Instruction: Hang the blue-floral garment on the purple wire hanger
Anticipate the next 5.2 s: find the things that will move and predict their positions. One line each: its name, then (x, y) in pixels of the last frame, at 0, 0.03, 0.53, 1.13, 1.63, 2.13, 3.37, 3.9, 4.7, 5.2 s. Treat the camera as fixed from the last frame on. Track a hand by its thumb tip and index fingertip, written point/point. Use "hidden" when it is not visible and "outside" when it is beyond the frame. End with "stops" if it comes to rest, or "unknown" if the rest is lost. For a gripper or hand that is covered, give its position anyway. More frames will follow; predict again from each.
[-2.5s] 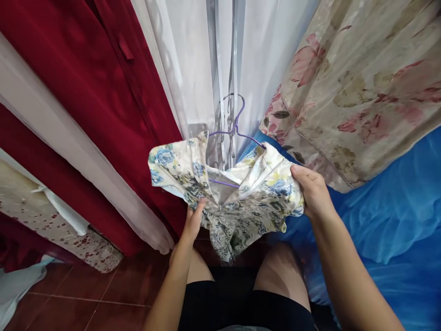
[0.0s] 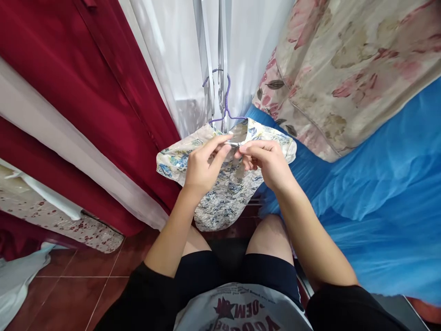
blue-floral garment: (226, 179) (227, 181) (229, 179) (243, 179) (257, 198) (248, 241) (258, 188) (258, 193) (258, 181) (258, 184)
left hand: (227, 149)/(231, 142) (231, 147)/(234, 146) (172, 119)/(174, 132) (191, 173)/(191, 174) (235, 181)/(236, 184) (255, 200)/(255, 199) (225, 188)/(220, 188) (226, 195)/(214, 200) (220, 192)/(216, 192) (215, 194)/(213, 188)
right hand: (240, 148)/(238, 158) (240, 148)/(238, 157) (237, 174)/(234, 178) (239, 193)/(236, 198) (267, 215)/(265, 221) (245, 218)/(240, 211) (287, 145)/(281, 145) (285, 146)/(290, 118) (285, 139)/(290, 120) (283, 139)/(290, 120)

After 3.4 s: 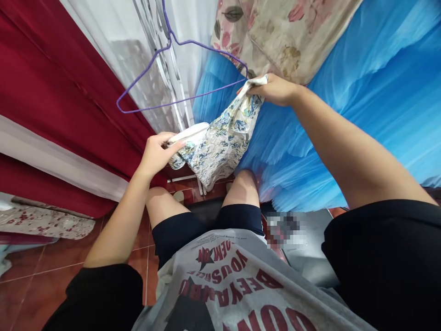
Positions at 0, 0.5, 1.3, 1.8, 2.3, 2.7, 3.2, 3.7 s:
blue-floral garment: (220, 143) (221, 148) (221, 136) (221, 139) (210, 147) (205, 142) (187, 137) (194, 146)
left hand: (185, 145)/(181, 146) (185, 149)/(175, 158) (181, 150)/(178, 152) (176, 153)/(174, 148) (167, 149)/(166, 149) (151, 143)/(153, 145) (79, 87)/(94, 82) (113, 60)/(117, 67)
right hand: (245, 95)/(240, 95) (244, 96)/(247, 62) (243, 86)/(247, 65) (242, 88)/(247, 63) (237, 93)/(240, 93) (222, 75)/(222, 73) (211, 69)/(212, 71) (237, 76)/(232, 98)

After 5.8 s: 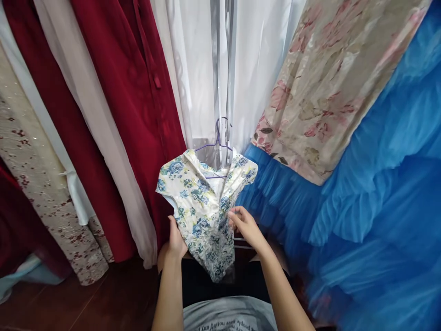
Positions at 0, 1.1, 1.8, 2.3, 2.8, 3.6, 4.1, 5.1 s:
blue-floral garment: (209, 210) (218, 195) (224, 205) (219, 194) (231, 231) (257, 219) (233, 203) (229, 196)
purple wire hanger: (216, 154) (219, 153) (219, 153) (219, 153) (219, 153) (219, 153) (219, 153) (215, 135)
right hand: (229, 213)/(230, 216) (227, 184)/(226, 191) (224, 164)/(222, 172) (217, 191)/(215, 198) (238, 208)/(238, 211) (278, 177)/(279, 179) (245, 157)/(243, 156) (264, 144)/(261, 148)

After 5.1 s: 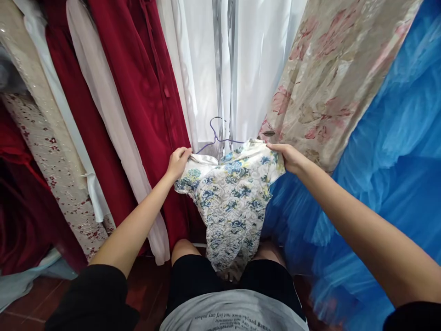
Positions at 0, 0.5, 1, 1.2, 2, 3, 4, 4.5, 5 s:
blue-floral garment: (232, 198) (175, 252) (229, 196) (228, 199) (229, 197) (237, 195) (232, 205) (243, 199) (251, 230)
purple wire hanger: (219, 142) (166, 193) (243, 152) (227, 149) (235, 159) stops
left hand: (190, 152)/(190, 157) (193, 151)/(207, 163) unknown
right hand: (265, 148)/(262, 153) (232, 204)/(226, 168) (270, 178)/(275, 165) (263, 172)/(266, 158) (234, 209)/(235, 215) (239, 217)/(240, 223) (236, 174)/(239, 180) (245, 194)/(243, 200) (250, 220)/(252, 212)

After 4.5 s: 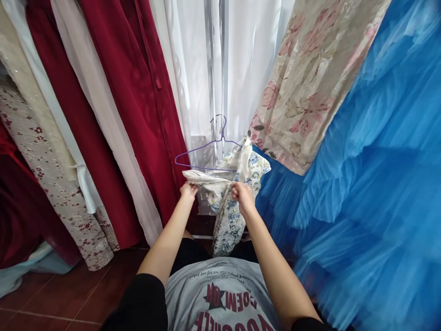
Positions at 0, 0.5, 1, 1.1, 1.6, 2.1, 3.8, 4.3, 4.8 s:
blue-floral garment: (233, 188) (239, 215) (249, 216) (252, 210) (241, 190) (224, 185) hidden hidden (206, 192)
purple wire hanger: (220, 150) (220, 150) (220, 150) (220, 150) (220, 150) (220, 150) hidden hidden (209, 149)
left hand: (192, 175)/(195, 178) (244, 177)/(243, 180) (245, 208)/(235, 213) (239, 209)/(226, 211) (218, 187)/(211, 192) (181, 160)/(185, 163) unknown
right hand: (234, 183)/(232, 188) (238, 206)/(241, 200) (260, 189)/(258, 191) (271, 181)/(274, 184) (259, 147)/(259, 147) (249, 152)/(247, 154) (257, 225)/(235, 225) (244, 226)/(229, 227) (217, 204)/(222, 210)

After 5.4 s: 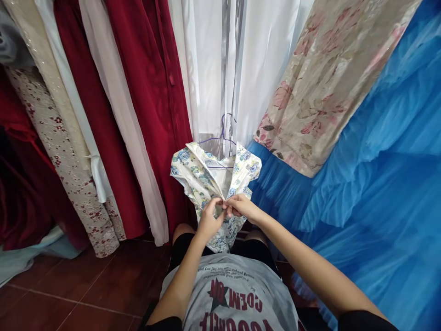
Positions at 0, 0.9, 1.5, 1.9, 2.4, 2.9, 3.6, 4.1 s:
blue-floral garment: (217, 184) (224, 192) (226, 184) (232, 217) (251, 206) (252, 194) (229, 188) (225, 189)
left hand: (219, 208)/(218, 203) (225, 145)/(225, 150) (183, 159)/(186, 163) (237, 177)/(235, 182) (235, 205)/(225, 211) (246, 203)/(240, 204) (188, 171)/(182, 170) (196, 146)/(196, 139)
right hand: (225, 203)/(225, 210) (228, 151)/(227, 156) (225, 172)/(224, 178) (227, 201)/(229, 199) (262, 176)/(259, 174) (262, 158)/(263, 157) (247, 152)/(249, 150) (254, 156)/(258, 159)

